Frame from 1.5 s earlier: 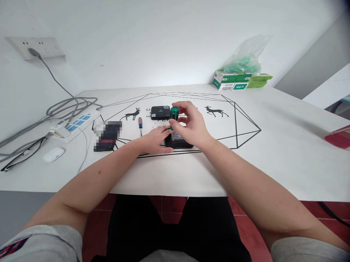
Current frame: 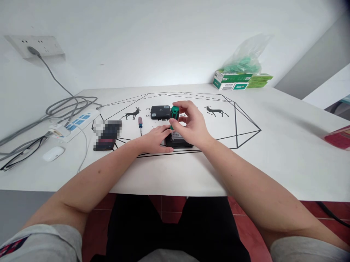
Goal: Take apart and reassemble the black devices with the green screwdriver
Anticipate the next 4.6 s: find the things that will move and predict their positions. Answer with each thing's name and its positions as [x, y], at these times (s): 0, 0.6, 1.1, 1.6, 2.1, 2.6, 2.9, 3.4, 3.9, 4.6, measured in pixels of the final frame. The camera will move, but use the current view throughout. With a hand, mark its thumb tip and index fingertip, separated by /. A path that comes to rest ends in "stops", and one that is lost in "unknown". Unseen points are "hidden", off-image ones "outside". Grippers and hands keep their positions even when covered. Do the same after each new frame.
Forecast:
green and black screwdriver: [174, 117] [175, 116] [188, 105] [203, 110] [200, 121] stops
small red and blue screwdriver: [141, 124] [141, 124] [141, 124] [140, 122] [148, 116] [152, 115] [154, 112] [148, 112] [149, 117] [143, 115]
black device cover with label and metal plate: [179, 138] [179, 138] [179, 138] [179, 138] [178, 137] [177, 136] [176, 135] [172, 131] stops
left hand: [173, 151]/[178, 127] [172, 151]/[176, 131] [163, 130]/[163, 133] [145, 122]/[141, 122] [148, 108]/[144, 114] [153, 110]/[147, 114] [158, 113]/[152, 102] [152, 112]/[142, 101] [154, 117]/[145, 110] [149, 113]/[138, 108]
right hand: [169, 121]/[171, 107] [170, 117]/[173, 103] [183, 107]/[192, 90] [197, 111]/[198, 106] [178, 147]/[169, 126] [177, 152]/[167, 128] [173, 151]/[165, 128] [171, 146]/[163, 125] stops

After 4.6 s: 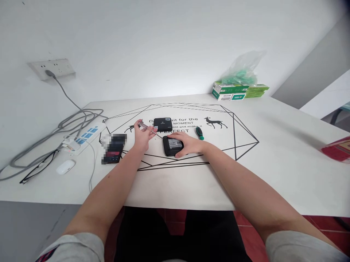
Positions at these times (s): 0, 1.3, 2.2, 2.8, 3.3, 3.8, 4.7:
small red and blue screwdriver: [147, 129] [146, 138] [143, 141] stops
black device cover with label and metal plate: [174, 144] [174, 145] [177, 140] [176, 156] [174, 163] stops
black device case shell: hidden hidden [177, 154] [167, 143] [173, 144] stops
left hand: [152, 126]/[142, 121] [151, 135]/[147, 128] [170, 158]/[167, 129] [167, 153]/[167, 139] [168, 150]/[166, 138] [167, 148]/[166, 134] [162, 135]/[166, 135]
right hand: [175, 158]/[166, 137] [168, 157]/[162, 138] [170, 147]/[170, 131] [180, 156]/[177, 145] [192, 178]/[185, 159] [168, 143]/[166, 143] [173, 133]/[175, 134]

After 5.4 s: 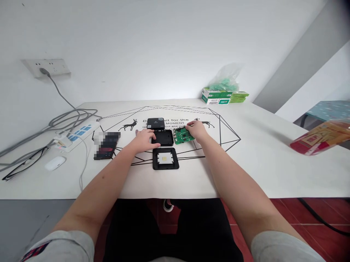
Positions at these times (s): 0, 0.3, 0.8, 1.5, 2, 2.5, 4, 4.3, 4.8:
green and black screwdriver: hidden hidden hidden [161, 127] [159, 129] [158, 130] [160, 135] stops
left hand: [160, 145]/[155, 143] [159, 145]/[157, 136] [162, 155]/[158, 147] [162, 165]/[157, 156] [162, 166]/[157, 156] [162, 166]/[159, 155] [161, 164]/[161, 143] [160, 163]/[160, 143] [159, 162]/[160, 145]
right hand: [186, 127]/[186, 126] [185, 128]/[186, 128] [192, 131]/[196, 127] [160, 128]/[157, 116] [157, 132]/[153, 120] [158, 133]/[153, 121] [166, 126]/[156, 125] [165, 129]/[158, 124] [163, 131]/[159, 123]

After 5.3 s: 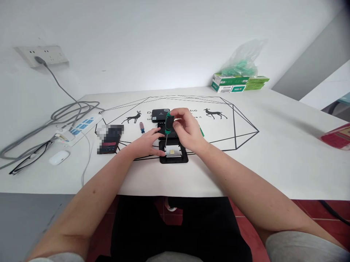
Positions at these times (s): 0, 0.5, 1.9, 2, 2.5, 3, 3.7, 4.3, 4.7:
right hand: [175, 122]/[169, 116] [172, 122]/[169, 113] [178, 124]/[165, 116] [176, 125]/[166, 115] [168, 128]/[168, 113] [172, 127]/[164, 114] [168, 124]/[168, 112] stops

